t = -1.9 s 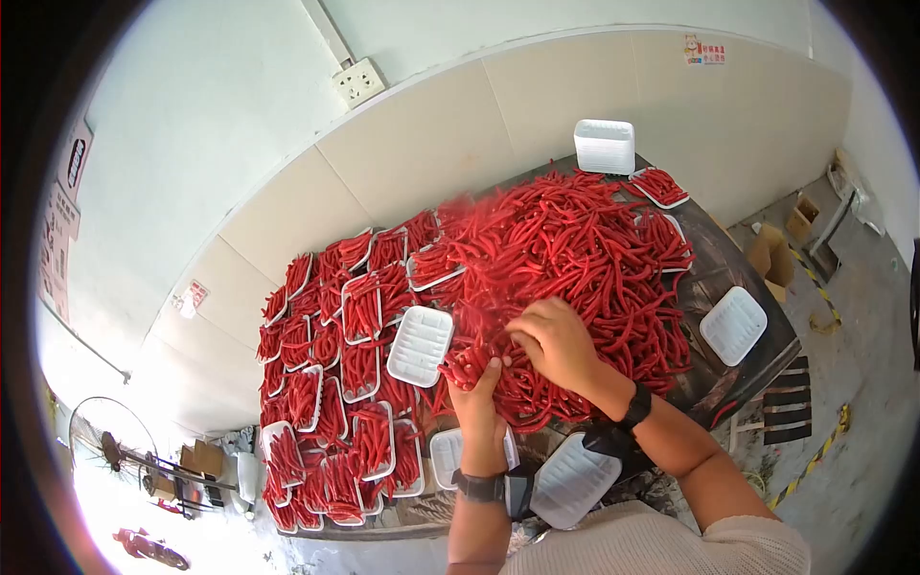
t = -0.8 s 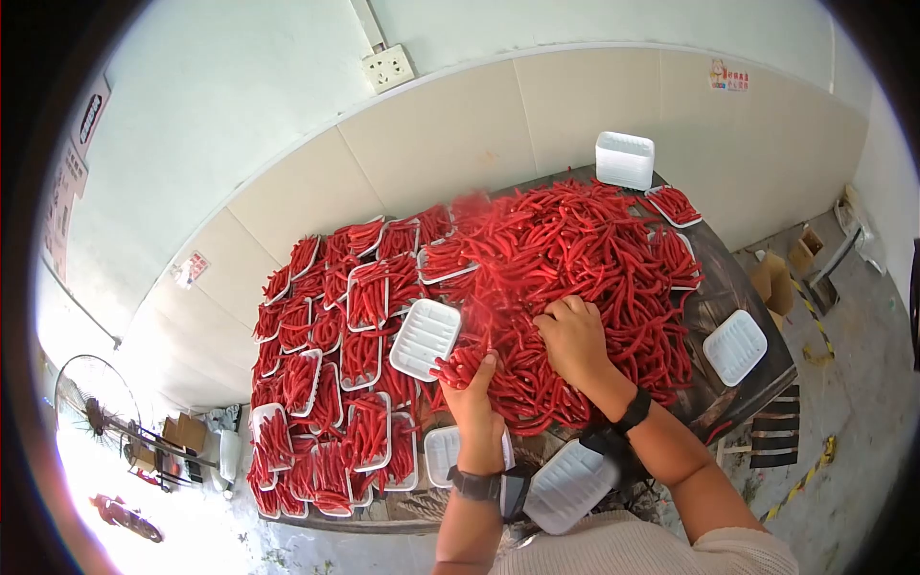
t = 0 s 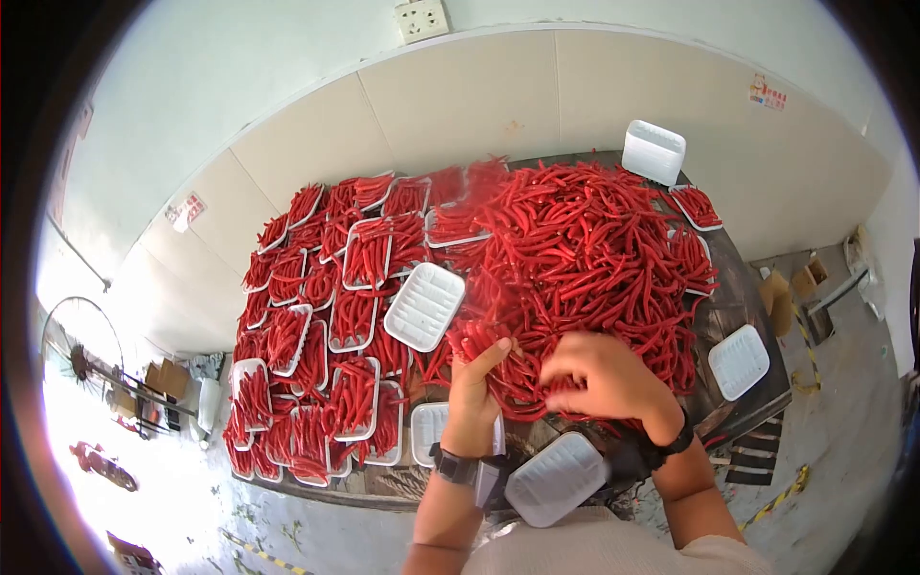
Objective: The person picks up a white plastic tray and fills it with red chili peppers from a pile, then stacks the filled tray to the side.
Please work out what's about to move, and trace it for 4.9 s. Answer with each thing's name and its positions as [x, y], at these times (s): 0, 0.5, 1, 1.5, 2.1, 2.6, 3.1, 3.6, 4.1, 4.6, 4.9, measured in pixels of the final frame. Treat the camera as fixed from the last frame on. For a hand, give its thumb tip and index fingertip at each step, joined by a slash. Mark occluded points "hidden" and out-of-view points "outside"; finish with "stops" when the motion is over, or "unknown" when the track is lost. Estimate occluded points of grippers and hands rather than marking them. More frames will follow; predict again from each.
white plastic tray: [556, 479] [528, 411] [533, 460] [534, 452] [542, 441] [539, 435] [444, 411] [289, 265] [296, 264] [294, 273] [294, 273]
bunch of red chili peppers: [474, 344] [440, 352] [532, 448] [542, 439] [538, 434] [540, 433] [441, 411] [290, 262] [298, 262] [292, 272] [292, 272]
left hand: [507, 343]/[499, 327] [495, 368]/[457, 340] [519, 460]/[539, 428] [547, 470]/[556, 400] [559, 472]/[551, 398] [530, 477]/[546, 384] [440, 452]/[426, 365] [296, 284]/[274, 236] [304, 279]/[284, 231] [400, 307]/[384, 299] [374, 290]/[372, 288]
right hand: [553, 388]/[554, 365] [568, 381]/[559, 367] [540, 418]/[527, 416] [552, 408]/[540, 402] [563, 398]/[550, 393] [562, 388]/[546, 384] [522, 368]/[493, 375] [659, 401]/[635, 401] [694, 411]/[667, 408] [641, 438]/[632, 431] [677, 436]/[668, 429]

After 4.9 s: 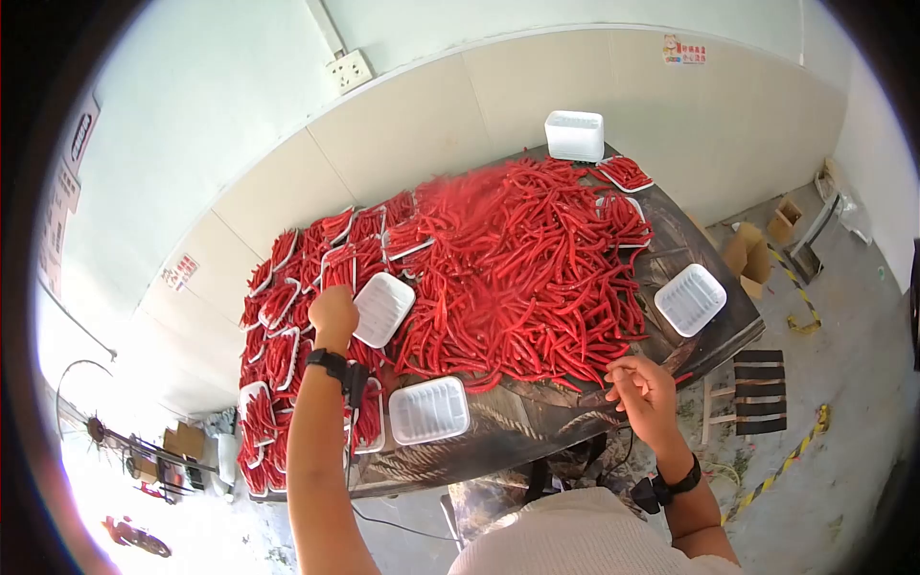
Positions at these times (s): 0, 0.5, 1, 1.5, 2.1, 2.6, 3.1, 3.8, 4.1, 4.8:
white plastic tray: [690, 299] [698, 293] [549, 378] [519, 410] [497, 395] [509, 394] [521, 397] [409, 388] stops
white plastic tray: hidden [698, 294] [550, 379] [519, 411] [503, 394] [514, 393] [528, 394] [540, 414] [514, 405] [540, 412]
left hand: [346, 303]/[345, 303] [488, 387]/[482, 367] [528, 397]/[512, 377] [502, 432]/[478, 381] [520, 439]/[470, 356] [530, 440]/[483, 354] [558, 425]/[514, 374] [417, 416]/[415, 410] [443, 419]/[430, 409] [527, 409]/[518, 390]
right hand: [620, 370]/[612, 368] [676, 334]/[682, 324] [549, 429]/[554, 414] [552, 379]/[553, 369] [508, 397]/[499, 357] [520, 400]/[511, 359] [542, 406]/[529, 356] [578, 397]/[571, 374] [545, 389]/[553, 380] [561, 289]/[564, 279]

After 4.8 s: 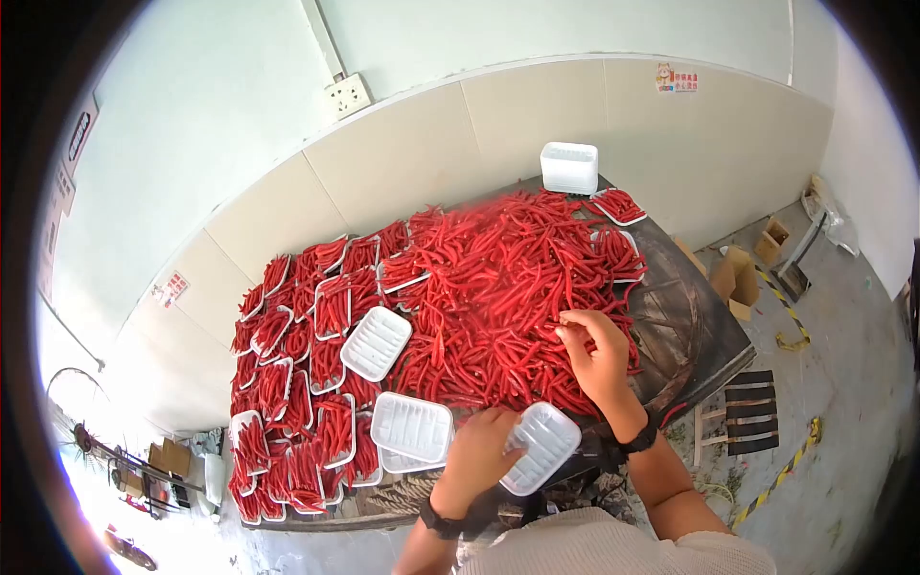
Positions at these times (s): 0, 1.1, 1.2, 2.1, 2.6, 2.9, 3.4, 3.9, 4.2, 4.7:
white plastic tray: [539, 447] [559, 474] [550, 467] [526, 450] stops
bunch of red chili peppers: hidden hidden hidden [512, 428] [503, 435] [473, 412] [471, 415] [487, 408] [475, 419] [490, 420]
left hand: [526, 444]/[518, 427] [543, 467]/[555, 454] [525, 463]/[538, 451] [511, 434]/[513, 416] [517, 434]/[505, 429] [474, 402]/[487, 401] [475, 408]/[484, 414] [489, 409]/[504, 405] [483, 424]/[489, 419] [496, 421]/[511, 419]
right hand: [561, 329]/[564, 319] [536, 338]/[538, 329] [547, 329]/[549, 319] [525, 442]/[522, 430] [523, 339]/[526, 333] [511, 386]/[516, 378] [526, 349]/[532, 344] [499, 420]/[495, 408] [520, 343]/[525, 337] [509, 434]/[508, 415]

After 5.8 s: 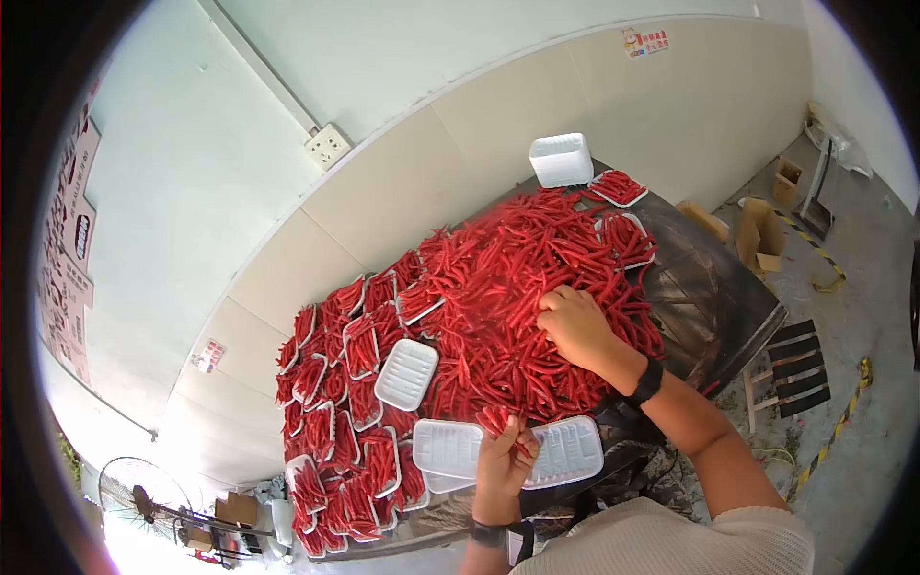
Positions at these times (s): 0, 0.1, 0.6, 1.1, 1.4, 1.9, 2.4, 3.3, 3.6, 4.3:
left hand: [508, 418]/[509, 416] [503, 419]/[504, 418] [492, 414]/[500, 410] [490, 417]/[495, 412] [489, 419]/[493, 414] [497, 414]/[501, 408] [489, 419]/[493, 418] [496, 424]/[500, 416] [510, 414]/[512, 409] [508, 415]/[507, 409]
right hand: [549, 329]/[544, 325] [552, 332]/[549, 326] [518, 396]/[516, 389] [520, 402]/[519, 394] [515, 364]/[512, 356] [507, 428]/[508, 417] [545, 374]/[548, 365] [519, 345]/[526, 336] [519, 417]/[516, 410] [523, 430]/[519, 419]

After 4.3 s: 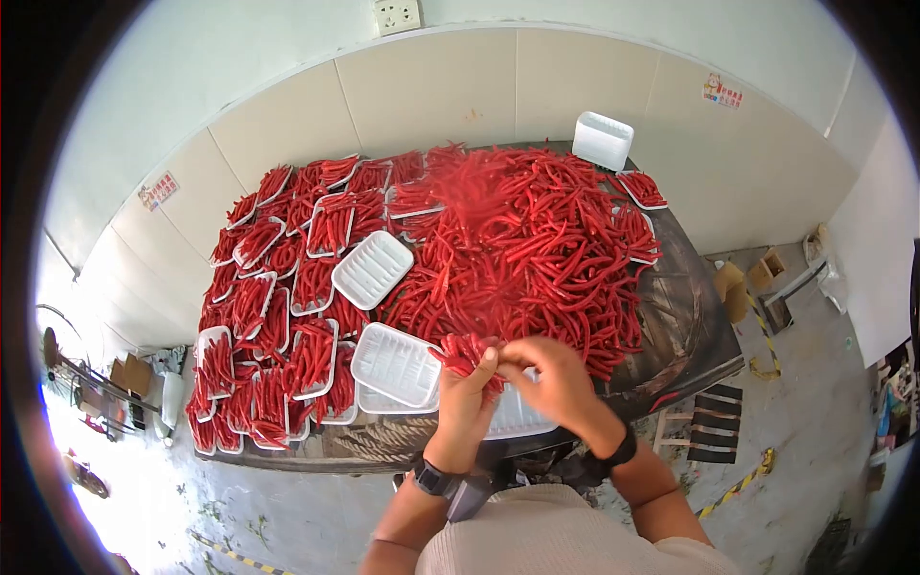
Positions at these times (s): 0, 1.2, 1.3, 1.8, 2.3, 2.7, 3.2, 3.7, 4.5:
bunch of red chili peppers: [469, 358] [461, 370] [458, 369] [467, 360] [450, 369] [475, 375] [460, 359] [463, 369] [479, 380]
left hand: [489, 349]/[488, 342] [472, 360]/[475, 351] [471, 358]/[473, 351] [493, 356]/[476, 336] [469, 362]/[456, 345] [485, 364]/[490, 358] [472, 345]/[471, 336] [480, 360]/[471, 343] [480, 362]/[497, 362]
right hand: [504, 369]/[504, 356] [520, 325]/[514, 317] [522, 324]/[523, 316] [497, 365]/[503, 358] [509, 344]/[515, 333] [511, 392]/[505, 385] [490, 392]/[494, 367] [493, 370]/[497, 364] [513, 386]/[504, 368]

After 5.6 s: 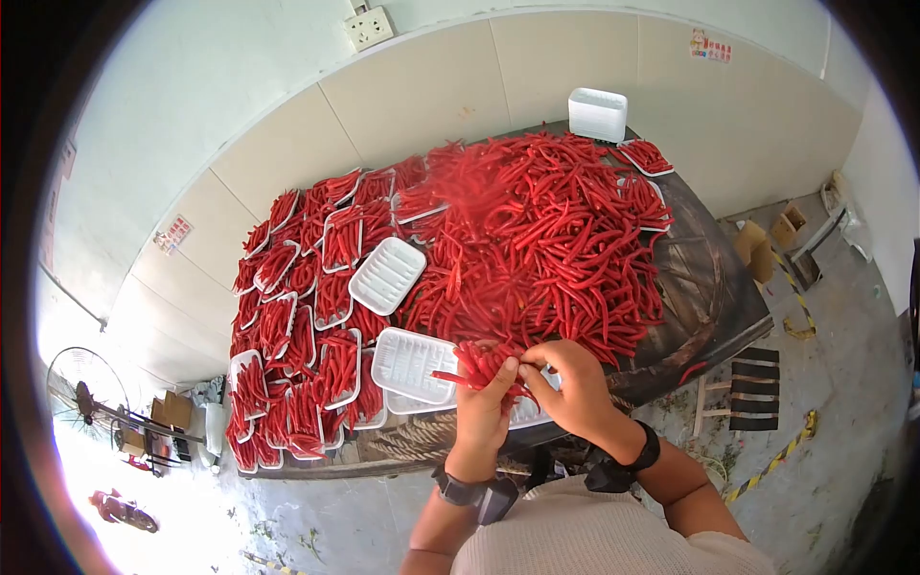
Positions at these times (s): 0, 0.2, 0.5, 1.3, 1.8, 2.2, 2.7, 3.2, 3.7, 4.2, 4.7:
white plastic tray: [529, 400] [529, 400] [559, 389] [552, 384] [536, 382] [523, 390] [526, 381] [525, 383] [536, 380] [535, 383] [545, 383]
bunch of red chili peppers: [484, 368] [475, 368] [551, 392] [550, 380] [534, 380] [521, 390] [526, 382] [525, 379] [536, 381] [534, 384] [548, 385]
left hand: [510, 359]/[493, 345] [501, 361]/[478, 344] [528, 389]/[536, 370] [539, 406]/[542, 342] [532, 411]/[522, 340] [536, 410]/[522, 352] [519, 428]/[494, 367] [508, 405]/[497, 377] [536, 420]/[521, 355] [546, 392]/[539, 372] [548, 425]/[552, 351]
right hand: [524, 372]/[527, 361] [534, 360]/[529, 353] [563, 366]/[561, 352] [561, 397]/[563, 352] [542, 400]/[545, 357] [529, 385]/[524, 364] [561, 392]/[553, 374] [546, 408]/[544, 395] [584, 330]/[577, 312] [547, 385]/[547, 372] [589, 357]/[592, 349]

